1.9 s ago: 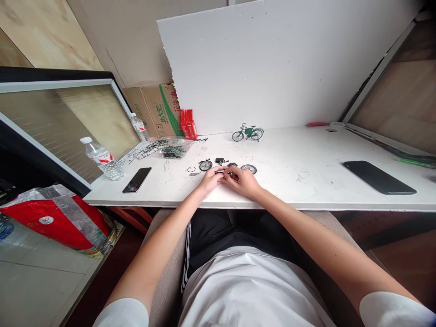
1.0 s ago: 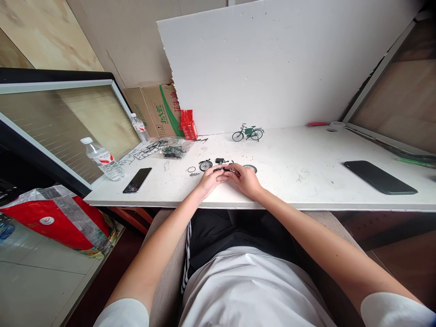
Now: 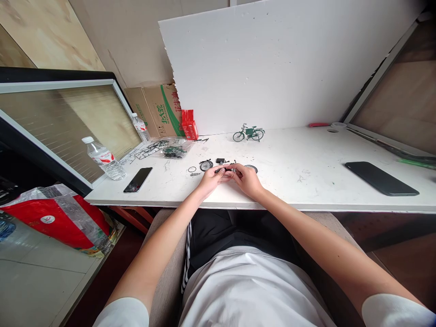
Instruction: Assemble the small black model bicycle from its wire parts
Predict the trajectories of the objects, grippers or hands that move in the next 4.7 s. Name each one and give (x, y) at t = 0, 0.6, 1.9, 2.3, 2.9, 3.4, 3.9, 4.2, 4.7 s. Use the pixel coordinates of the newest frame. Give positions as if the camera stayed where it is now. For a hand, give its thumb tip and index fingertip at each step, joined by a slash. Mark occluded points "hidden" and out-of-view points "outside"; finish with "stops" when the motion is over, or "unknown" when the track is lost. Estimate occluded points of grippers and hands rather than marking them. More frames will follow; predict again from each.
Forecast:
black model bicycle frame: (229, 169) (229, 169) (229, 167) (228, 167) (228, 167) (226, 164) (224, 163) (220, 162) (220, 159)

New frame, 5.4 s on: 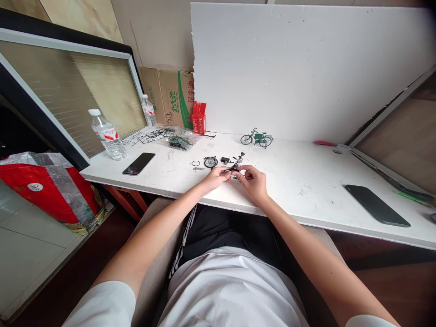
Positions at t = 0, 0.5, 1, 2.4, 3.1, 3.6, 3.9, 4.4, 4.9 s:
tiny silver screwdriver: hidden hidden hidden hidden hidden (237, 179) (240, 177) (248, 171) (241, 175)
left hand: (235, 173)/(237, 172) (236, 171)/(238, 172) (236, 172)/(236, 177) (235, 171)/(236, 176) (230, 164)/(230, 170) (232, 166)/(228, 172) (230, 165)/(228, 171) (228, 165)/(228, 174) (232, 165)/(227, 175)
right hand: (235, 172)/(238, 171) (237, 171)/(237, 171) (237, 171)/(237, 171) (237, 171)/(235, 172) (243, 182)/(236, 185) (241, 181)/(237, 183) (241, 177)/(240, 180) (243, 168)/(243, 171) (238, 173)/(237, 177)

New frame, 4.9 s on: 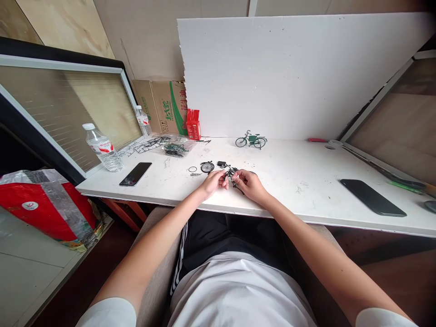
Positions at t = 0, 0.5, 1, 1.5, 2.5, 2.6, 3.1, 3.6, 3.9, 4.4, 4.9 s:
tiny silver screwdriver: (238, 178) (236, 178) (236, 176) hidden hidden hidden hidden hidden hidden (235, 180) (258, 162)
left hand: (228, 169)/(224, 179) (229, 169)/(226, 171) (229, 168)/(232, 170) (233, 176)/(231, 170) (231, 175)/(231, 171) (230, 174)/(231, 170) (228, 175)/(229, 172) (229, 175)/(228, 172) (231, 177)/(228, 171) (229, 171)/(227, 169) (234, 169)/(232, 168)
right hand: (234, 176)/(234, 180) (234, 177)/(233, 179) (235, 176)/(234, 178) (233, 177)/(234, 179) (232, 179)/(232, 180) (232, 179)/(232, 180) (232, 179)/(232, 180) (232, 178)/(232, 179) (234, 176)/(233, 177) (231, 181)/(231, 181) (249, 159)/(248, 162)

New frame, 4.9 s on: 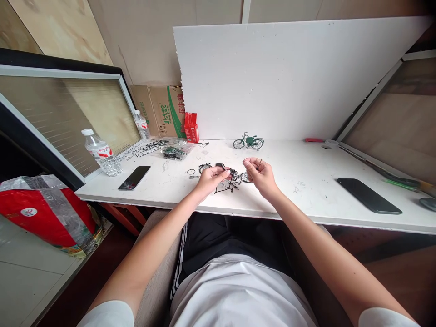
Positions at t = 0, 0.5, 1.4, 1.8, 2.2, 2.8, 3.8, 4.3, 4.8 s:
tiny silver screwdriver: (255, 163) (248, 169) (245, 169) (244, 169) (243, 171) stops
right hand: (245, 161)/(245, 164) (240, 169)/(241, 177) (239, 167)/(238, 173) (237, 168)/(237, 173) (237, 170)/(235, 174) (235, 169)/(233, 174) stops

